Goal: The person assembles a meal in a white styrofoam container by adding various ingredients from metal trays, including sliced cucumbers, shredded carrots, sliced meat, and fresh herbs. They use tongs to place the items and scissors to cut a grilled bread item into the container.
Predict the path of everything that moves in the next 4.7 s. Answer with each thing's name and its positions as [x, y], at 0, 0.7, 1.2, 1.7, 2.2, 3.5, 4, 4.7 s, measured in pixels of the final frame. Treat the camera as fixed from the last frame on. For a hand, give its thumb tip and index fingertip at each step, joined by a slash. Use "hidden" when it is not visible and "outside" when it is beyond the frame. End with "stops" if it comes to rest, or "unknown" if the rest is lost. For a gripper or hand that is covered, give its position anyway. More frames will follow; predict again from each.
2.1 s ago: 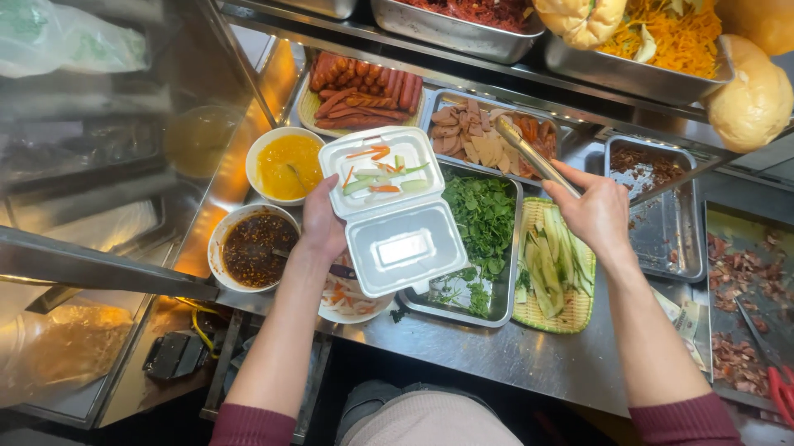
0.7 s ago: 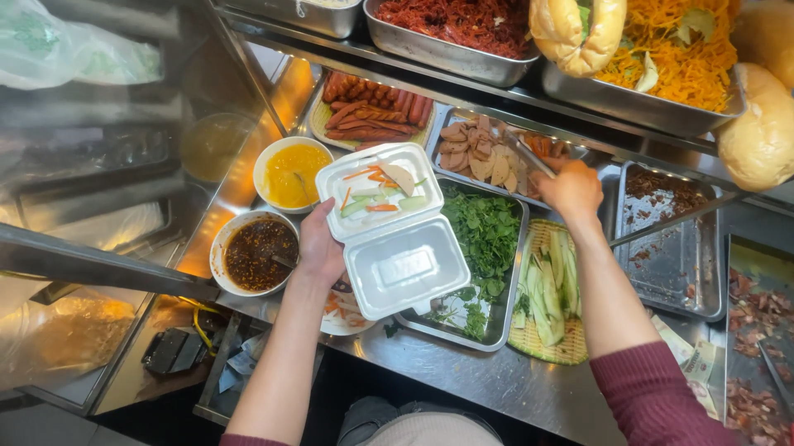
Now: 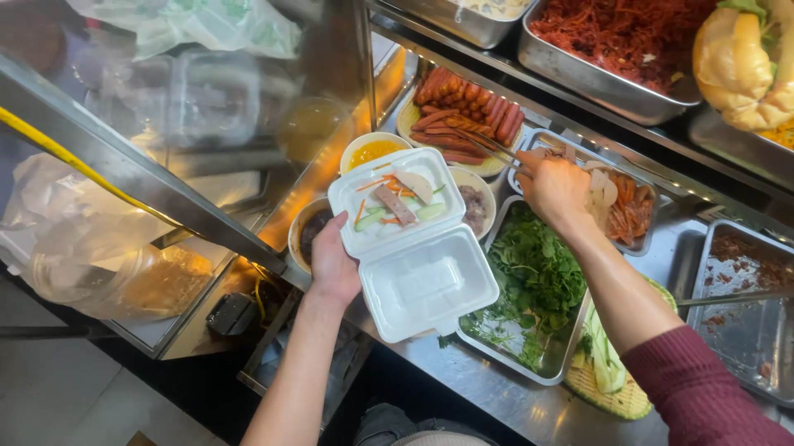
white styrofoam clamshell container: [413, 244] [397, 235] [372, 242] [356, 239] [379, 223] outside stops
metal tongs: [494, 145] [444, 203] [453, 116] [428, 104] [438, 148] outside outside outside
pale pork roll slice: [416, 186] [406, 180] [381, 188] [366, 185] [389, 175] hidden hidden hidden
pinkish meat strip: [395, 206] [373, 202] [357, 200] [344, 197] [365, 183] hidden hidden hidden
red sausage slice: hidden [379, 201] [360, 220] [346, 217] [367, 203] hidden outside outside
red sausage slice: hidden hidden hidden hidden [372, 128] outside outside outside
left hand: [351, 203]/[379, 200] [338, 190]/[372, 183] [314, 194]/[346, 193] [300, 192]/[332, 191] [321, 183]/[357, 177] [680, 440]/[657, 440] outside/[671, 438] outside/[687, 437]
right hand: [520, 178]/[515, 157] [483, 222]/[470, 188] [458, 126]/[458, 127] [441, 119]/[442, 115] [449, 191]/[463, 157] outside outside outside

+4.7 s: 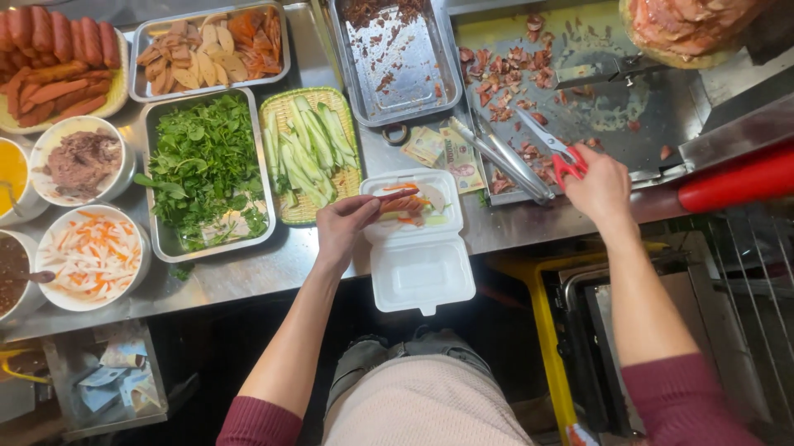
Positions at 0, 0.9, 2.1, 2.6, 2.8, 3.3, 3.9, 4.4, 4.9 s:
white styrofoam clamshell container: [418, 239] [418, 239] [417, 243] [328, 246] [198, 241] outside outside outside outside
metal tongs: [502, 159] [502, 159] [502, 159] [503, 117] [337, 84] outside outside outside outside
red-handled scissors: [556, 149] [452, 277] [577, 158] hidden hidden hidden hidden hidden hidden
left hand: [383, 200]/[374, 194] [394, 203]/[389, 199] [377, 223]/[370, 209] [273, 238]/[275, 218] [136, 243]/[139, 224] outside outside outside outside
right hand: [563, 175]/[570, 148] [446, 273]/[440, 294] [579, 177]/[588, 170] [519, 142]/[538, 132] [362, 105]/[363, 69] outside outside outside outside

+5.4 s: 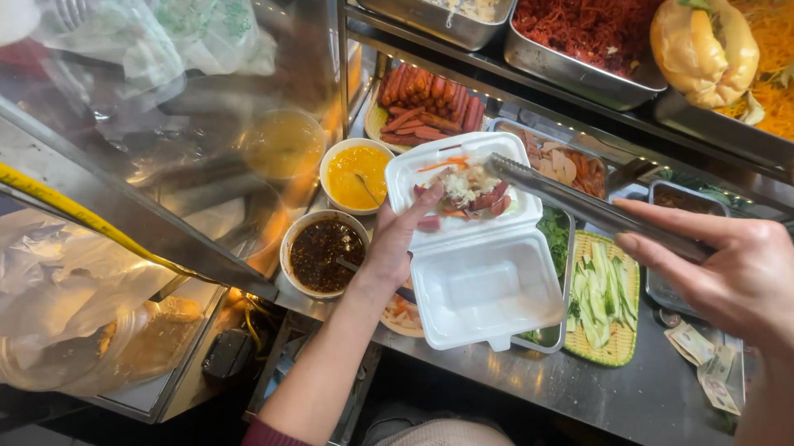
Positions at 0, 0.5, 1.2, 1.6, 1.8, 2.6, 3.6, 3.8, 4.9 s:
white styrofoam clamshell container: [475, 238] [489, 248] [510, 246] [519, 241] [535, 243] [554, 232] [571, 236] [566, 231] [664, 343]
metal tongs: [595, 211] [583, 232] [648, 226] [622, 244] [626, 239] [711, 45] [751, 55] [776, 83] outside
pinch of pale meat floss: [462, 186] [463, 198] [491, 190] [492, 193] [500, 197] [522, 186] [535, 190] [537, 190] [609, 290]
pinch of red shredded jerky: hidden hidden hidden hidden hidden hidden [637, 29] [652, 23] [624, 287]
left hand: [438, 191]/[428, 173] [439, 187]/[421, 186] [470, 196]/[449, 168] [467, 186]/[459, 168] [475, 186]/[465, 173] [496, 173]/[486, 162] [511, 174]/[500, 164] [510, 173]/[508, 163] [594, 261]/[586, 255]
right hand: [617, 249]/[615, 208] [611, 275]/[607, 224] [677, 272]/[676, 229] [651, 288]/[649, 246] [664, 287]/[664, 231] [743, 57]/[742, 13] [764, 75]/[776, 45] outside outside

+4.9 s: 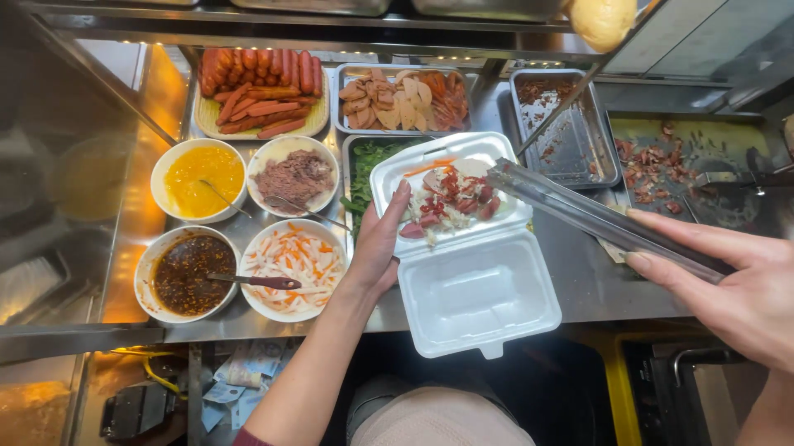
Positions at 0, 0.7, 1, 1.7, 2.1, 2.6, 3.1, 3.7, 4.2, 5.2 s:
white styrofoam clamshell container: [464, 242] [593, 280] [581, 274] hidden hidden [595, 276] stops
metal tongs: [602, 221] [713, 240] [663, 218] hidden hidden [678, 239] stops
clear plastic jar of fried shallots: hidden hidden hidden outside outside [557, 366] [678, 263] [640, 281] [646, 308] [566, 356]
pinch of pale meat floss: [440, 204] [581, 253] hidden hidden hidden hidden hidden hidden hidden hidden
pinch of red shredded jerky: [452, 196] [585, 248] hidden hidden hidden hidden hidden hidden hidden hidden
left hand: [408, 184]/[416, 178] [539, 226]/[551, 236] [535, 232]/[526, 235] outside outside [531, 363]/[525, 350] [607, 291]/[619, 225] [578, 313]/[556, 253] [580, 337]/[601, 272] [538, 380]/[482, 307]
right hand: [633, 259]/[633, 210] [707, 268]/[713, 256] [658, 241]/[678, 234] [446, 253]/[437, 237] [308, 400]/[295, 369] [519, 318]/[532, 318] [682, 254]/[675, 235] [675, 251]/[668, 238] [583, 288]/[575, 277] [558, 308]/[540, 301]

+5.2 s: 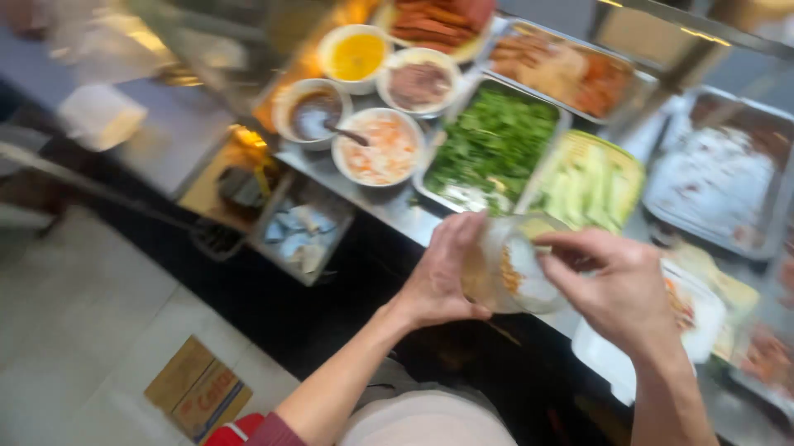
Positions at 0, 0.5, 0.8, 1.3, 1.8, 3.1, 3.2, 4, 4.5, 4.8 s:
clear plastic jar of fried shallots: [511, 264] [121, 135] hidden hidden hidden hidden hidden hidden hidden hidden
left hand: [490, 313]/[479, 214] [158, 155]/[70, 141] unknown
right hand: [550, 261]/[538, 247] [408, 228]/[411, 215] [626, 309]/[631, 300] outside outside outside outside outside outside outside

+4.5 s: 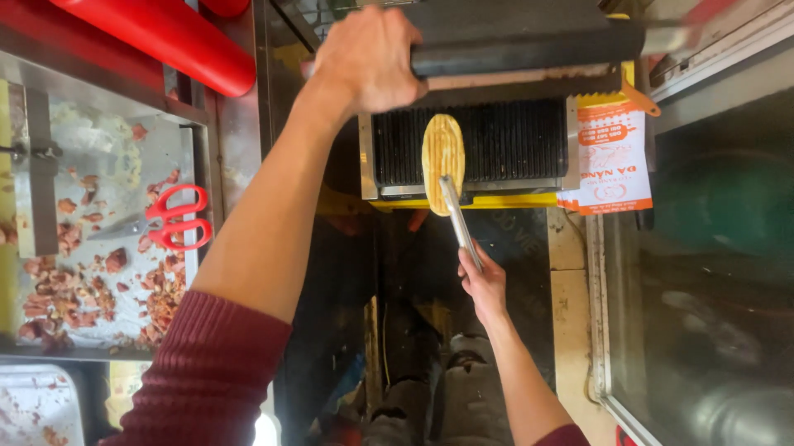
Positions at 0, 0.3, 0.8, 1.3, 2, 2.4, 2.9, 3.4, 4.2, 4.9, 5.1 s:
metal tongs: [460, 224] [553, 346] [426, 249] outside outside outside outside outside outside outside outside
red-handled scissors: [159, 221] [159, 221] [159, 221] [170, 232] [183, 287] [166, 324] [250, 357] outside [245, 380] [233, 382] [274, 430]
grilled flat bread: [443, 164] [504, 282] [268, 205] outside outside outside outside outside outside outside outside
steel sandwich press lid: [484, 68] [474, 103] [465, 116] stops
left hand: [405, 89]/[404, 85] [426, 227]/[419, 213] [430, 248]/[454, 241] outside outside outside outside outside outside outside outside
right hand: [460, 251]/[466, 238] [568, 380]/[568, 359] [481, 276]/[462, 246] [182, 235]/[166, 217] [195, 342]/[177, 324] [172, 381]/[155, 360] [263, 394]/[245, 388] outside [243, 441]/[241, 374] [218, 445]/[214, 390] outside

